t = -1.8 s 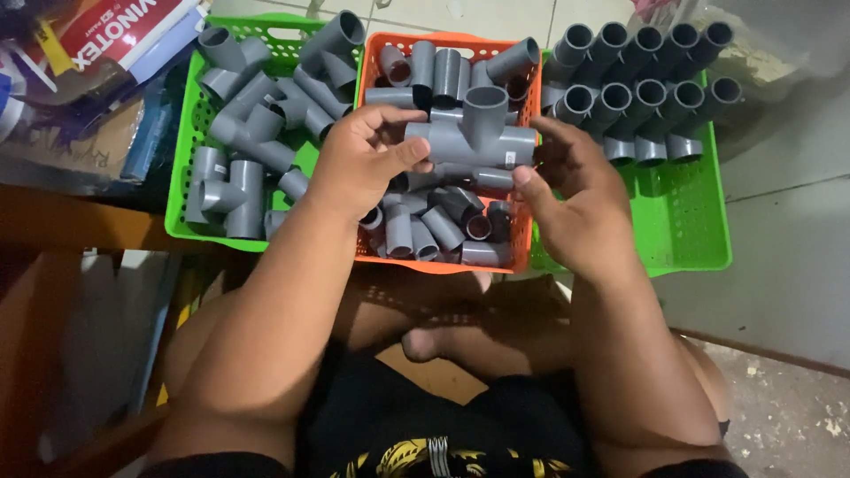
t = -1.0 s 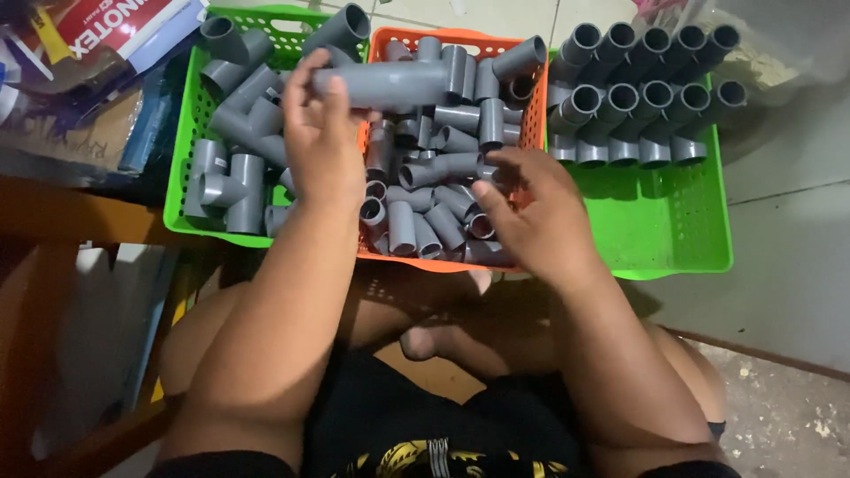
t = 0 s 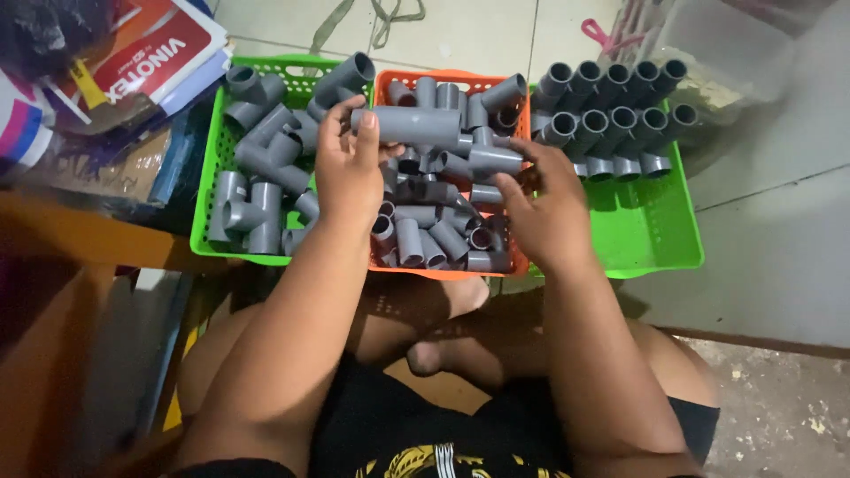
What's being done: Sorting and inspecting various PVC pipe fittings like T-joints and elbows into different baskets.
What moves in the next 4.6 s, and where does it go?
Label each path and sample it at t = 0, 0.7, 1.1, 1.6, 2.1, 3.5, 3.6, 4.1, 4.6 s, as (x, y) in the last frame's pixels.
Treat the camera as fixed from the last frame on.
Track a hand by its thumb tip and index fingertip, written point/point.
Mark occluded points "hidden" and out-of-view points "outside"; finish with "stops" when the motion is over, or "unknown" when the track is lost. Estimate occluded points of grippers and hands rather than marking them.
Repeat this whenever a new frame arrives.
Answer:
gray PVC T-joint with white sticker: (414, 127) (458, 175) (451, 186) (446, 186) (444, 188) (445, 193) stops
short gray PVC pipe: (494, 161) (510, 180) (500, 197) (495, 196) (497, 196) (497, 201) stops
left hand: (365, 113)/(361, 99) (419, 187)/(416, 147) (426, 216)/(415, 178) (435, 214)/(421, 136) (439, 215)/(427, 173) (441, 221)/(430, 176) stops
right hand: (502, 180)/(513, 144) (506, 195)/(519, 153) (503, 206)/(505, 185) (488, 215)/(494, 186) (496, 221)/(499, 177) (498, 225)/(505, 171) (511, 200)/(498, 175) (497, 222)/(505, 164) (506, 209)/(500, 177)

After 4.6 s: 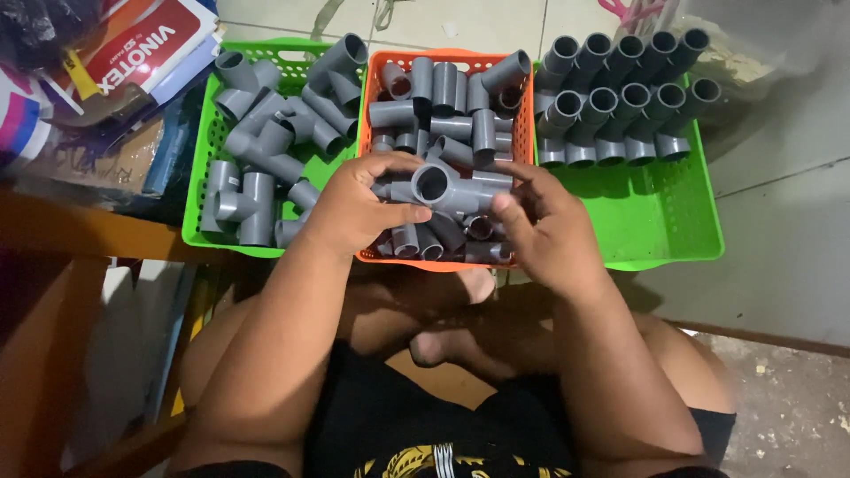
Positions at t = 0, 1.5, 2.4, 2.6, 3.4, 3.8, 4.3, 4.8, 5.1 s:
gray PVC T-joint with white sticker: (438, 190) (435, 181) (427, 176) (433, 174) (444, 200) (440, 195) (436, 177) stops
short gray PVC pipe: (495, 198) (493, 182) (486, 177) (491, 186) (497, 205) (493, 207) (490, 193) stops
left hand: (434, 219)/(421, 172) (421, 206)/(410, 156) (412, 194)/(397, 154) (416, 194)/(402, 157) (416, 175)/(416, 171) (402, 162)/(417, 167) (415, 177)/(406, 161) stops
right hand: (503, 203)/(496, 167) (494, 194)/(495, 158) (493, 202)/(507, 155) (483, 208)/(488, 166) (472, 224)/(468, 189) (461, 218)/(468, 178) (469, 218)/(484, 166) (492, 203)/(497, 163) (478, 216)/(488, 169)

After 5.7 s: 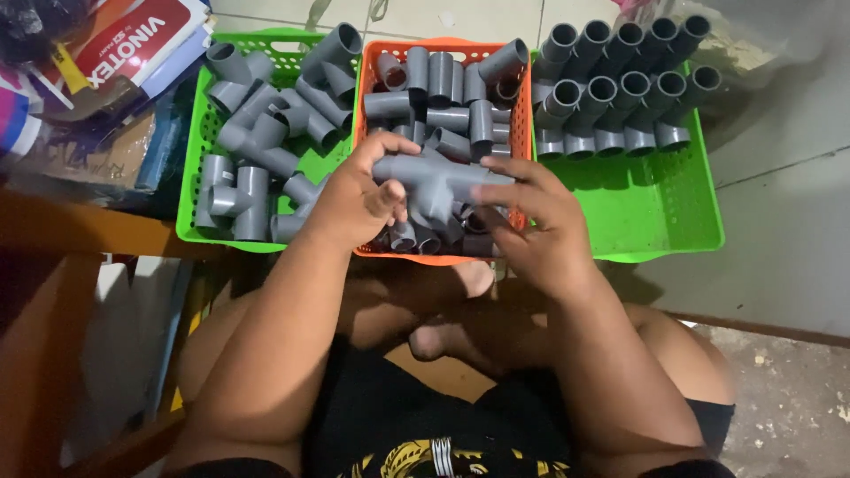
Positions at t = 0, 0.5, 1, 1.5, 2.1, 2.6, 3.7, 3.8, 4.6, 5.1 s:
gray PVC T-joint with white sticker: (438, 181) (439, 183) (435, 176) (434, 172) (462, 168) (559, 166) (584, 165) (574, 169) (559, 178) (558, 175)
short gray PVC pipe: (497, 186) (496, 201) (489, 192) (493, 186) (526, 159) (624, 124) (614, 135) (596, 138) (567, 153) (565, 150)
left hand: (405, 188)/(414, 152) (401, 157)/(415, 170) (405, 159)/(407, 158) (410, 164)/(407, 156) (449, 181)/(428, 154) (546, 196)/(520, 174) (539, 162)/(539, 147) (545, 155)/(544, 147) (569, 178)/(560, 145) (564, 174)/(554, 144)
right hand: (477, 206)/(472, 197) (482, 201)/(486, 185) (481, 207)/(487, 166) (494, 198)/(502, 158) (567, 161)/(536, 138) (651, 145)/(566, 129) (638, 132)/(591, 133) (611, 131)/(583, 136) (570, 145)/(568, 152) (567, 198)/(579, 177)

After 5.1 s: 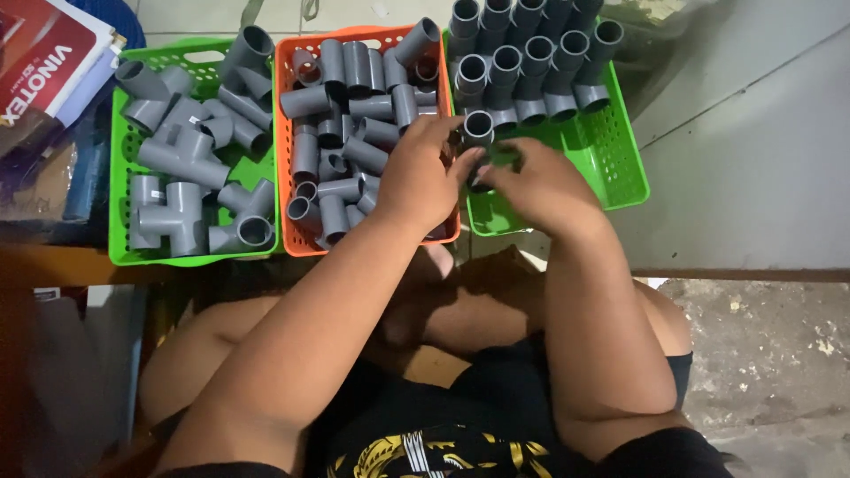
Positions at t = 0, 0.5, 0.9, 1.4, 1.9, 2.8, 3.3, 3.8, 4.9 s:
left hand: (476, 151)/(465, 123) (472, 148)/(464, 118) (473, 144)/(464, 112) (476, 152)/(462, 112) (470, 153)/(465, 123) (470, 146)/(459, 111) (469, 154)/(456, 109) (446, 164)/(428, 123) (135, 182)/(92, 163)
right hand: (485, 175)/(500, 153) (482, 178)/(490, 151) (478, 177)/(488, 149) (480, 171)/(491, 149) (485, 182)/(494, 159) (478, 171)/(492, 152) (488, 163)/(507, 139) (502, 158)/(519, 138) (197, 201)/(177, 142)

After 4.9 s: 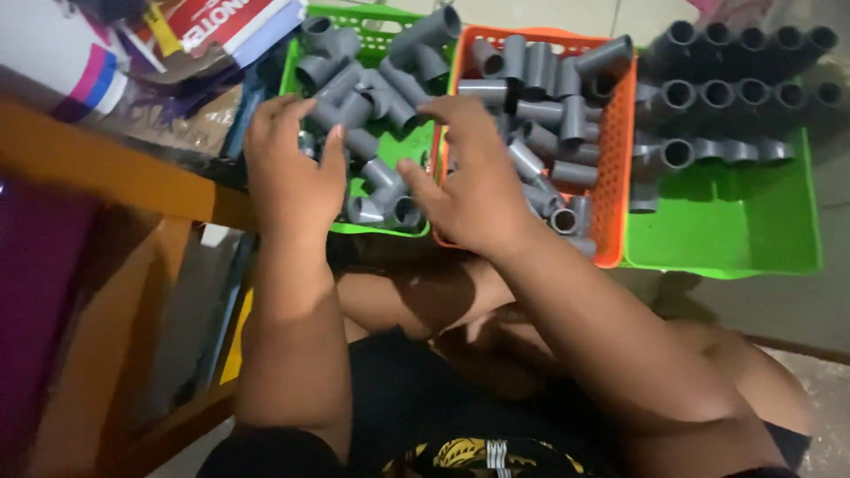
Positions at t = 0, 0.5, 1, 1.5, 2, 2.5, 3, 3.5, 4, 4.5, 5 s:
gray PVC T-joint: (345, 122) (345, 122) (350, 124) (387, 114) (493, 144) (498, 139) (479, 139) (475, 138) (473, 144) (483, 155) (486, 150)
short gray PVC pipe: hidden hidden hidden hidden hidden hidden hidden hidden (558, 160) (580, 166) (572, 162)
left hand: (338, 134)/(314, 108) (330, 143)/(299, 101) (321, 136)/(317, 107) (340, 133)/(328, 112) (477, 175)/(468, 125) (503, 155)/(469, 139) (472, 139)/(460, 130) (460, 143)/(458, 132) (450, 135)/(453, 128) (471, 138)/(465, 139) (487, 147)/(465, 139)
right hand: (412, 168)/(423, 109) (353, 163)/(329, 99) (356, 163)/(349, 82) (388, 148)/(393, 66) (507, 181)/(516, 95) (526, 198)/(561, 130) (490, 206)/(522, 184) (508, 192)/(523, 167) (568, 168)/(564, 141) (589, 182)/(607, 150) (575, 185)/(588, 169)

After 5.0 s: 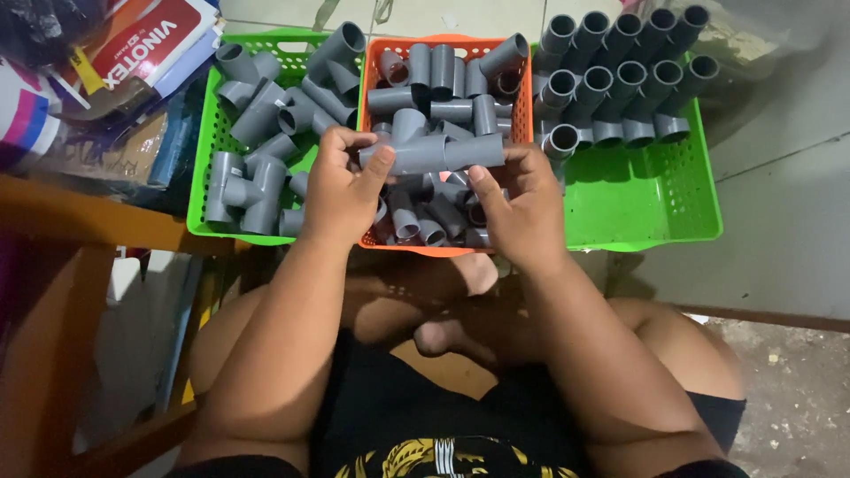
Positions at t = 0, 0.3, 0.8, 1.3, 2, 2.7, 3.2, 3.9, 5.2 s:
gray PVC T-joint: (410, 149) (410, 149) (408, 151) (409, 153) (394, 172) (389, 186) (384, 180) (420, 175) (410, 159)
short gray PVC pipe: (474, 151) (474, 152) (474, 159) (474, 161) (449, 188) (462, 173) (451, 180) (467, 169) (453, 167)
left hand: (391, 145)/(374, 139) (389, 147)/(372, 141) (382, 149)/(368, 144) (382, 150)/(367, 142) (352, 136)/(381, 143) (342, 132)/(380, 155) (333, 129)/(378, 151) (394, 125)/(418, 123) (399, 114)/(399, 124)
right hand: (479, 172)/(491, 157) (478, 171)/(487, 159) (481, 169)/(493, 175) (480, 169)/(500, 126) (478, 185)/(457, 161) (480, 174)/(474, 141) (474, 177)/(463, 146) (487, 168)/(479, 137) (469, 179)/(473, 141)

